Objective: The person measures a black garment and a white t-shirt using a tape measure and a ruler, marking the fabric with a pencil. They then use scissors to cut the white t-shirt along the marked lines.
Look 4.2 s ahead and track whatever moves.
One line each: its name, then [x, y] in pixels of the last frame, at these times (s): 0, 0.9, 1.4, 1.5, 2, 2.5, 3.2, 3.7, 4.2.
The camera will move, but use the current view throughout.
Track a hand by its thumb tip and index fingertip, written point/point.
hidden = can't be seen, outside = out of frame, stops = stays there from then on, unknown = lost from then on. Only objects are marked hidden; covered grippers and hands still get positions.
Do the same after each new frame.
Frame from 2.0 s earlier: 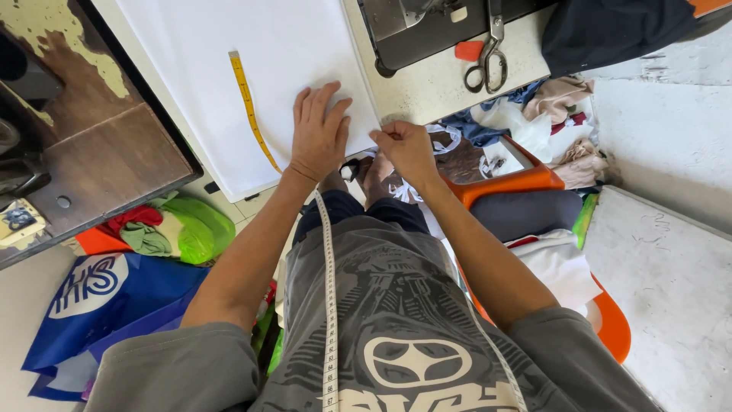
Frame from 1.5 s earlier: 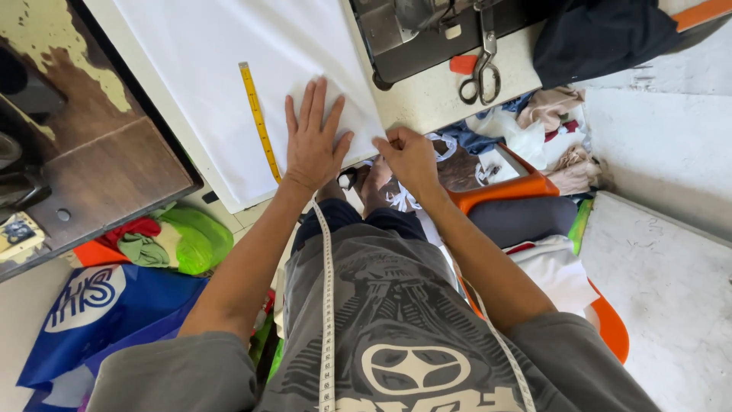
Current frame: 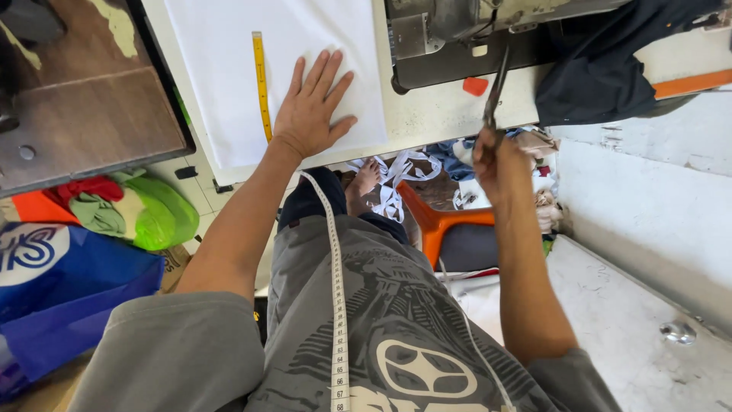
metal tailor's scissors: [491, 112] [381, 174] [381, 176] [380, 174] [382, 169] [381, 170] [379, 172] [387, 190] [378, 170]
right hand: [479, 139]/[478, 140] [370, 204]/[383, 212] [369, 206]/[386, 216] [369, 205]/[384, 214] [369, 204]/[385, 211] [369, 204]/[388, 220] [370, 206]/[396, 217] [387, 214]/[391, 233] [368, 197]/[383, 209]

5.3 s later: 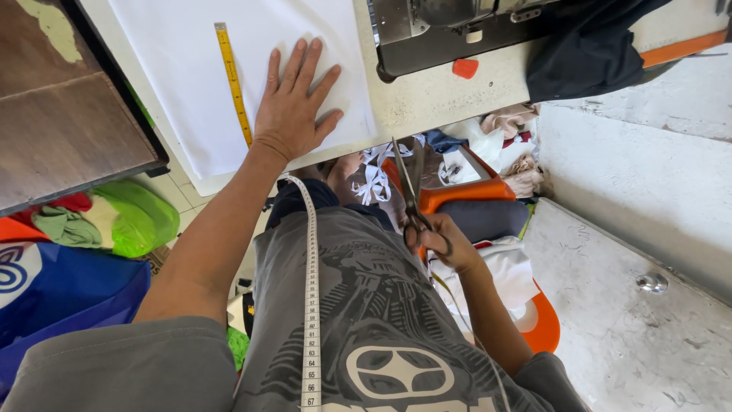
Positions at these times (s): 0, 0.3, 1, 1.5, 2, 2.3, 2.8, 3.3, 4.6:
metal tailor's scissors: [413, 211] [390, 190] [384, 162] [448, 221] [485, 236] [374, 170] [347, 181] [349, 191] [377, 147]
white t-shirt: [254, 76] [257, 77] [256, 81] [251, 68] [246, 58] [249, 66] [256, 72] stops
right hand: [422, 235]/[411, 248] [382, 217]/[402, 228] [384, 191]/[385, 207] [491, 247]/[444, 259] [527, 244]/[493, 280] [403, 182]/[388, 200] [360, 196]/[365, 223] [363, 203]/[368, 231] [362, 180]/[376, 192]

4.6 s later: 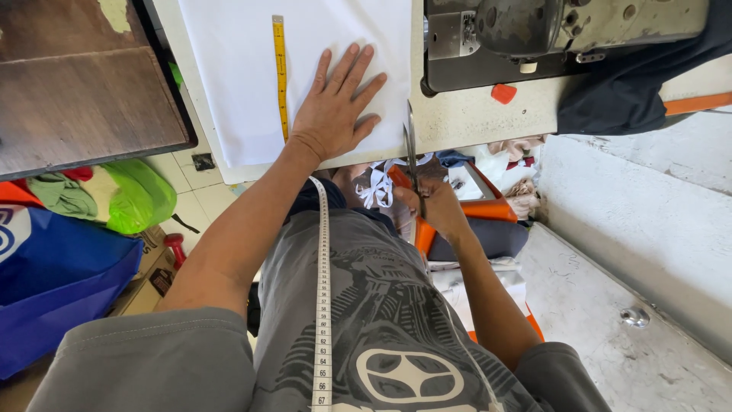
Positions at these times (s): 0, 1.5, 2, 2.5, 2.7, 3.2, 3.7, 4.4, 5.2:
metal tailor's scissors: [413, 160] [401, 107] [400, 81] [400, 54] [400, 57] [397, 13] [399, 1] [395, 154] [392, 105]
white t-shirt: [303, 74] [293, 11] [292, 12] outside outside outside outside [292, 24] [281, 24]
left hand: [382, 117]/[388, 72] [378, 114]/[381, 64] [379, 115]/[381, 64] [378, 114]/[379, 65] [377, 113]/[378, 65] [375, 112]/[378, 62] outside [340, 92]/[328, 48] [386, 29]/outside
right hand: [395, 191]/[405, 204] [369, 142]/[397, 162] [371, 114]/[396, 139] [375, 96]/[391, 114] [375, 95]/[390, 113] [371, 56]/[386, 77] [370, 33]/[392, 66] [373, 183]/[399, 203] [364, 132]/[385, 153]

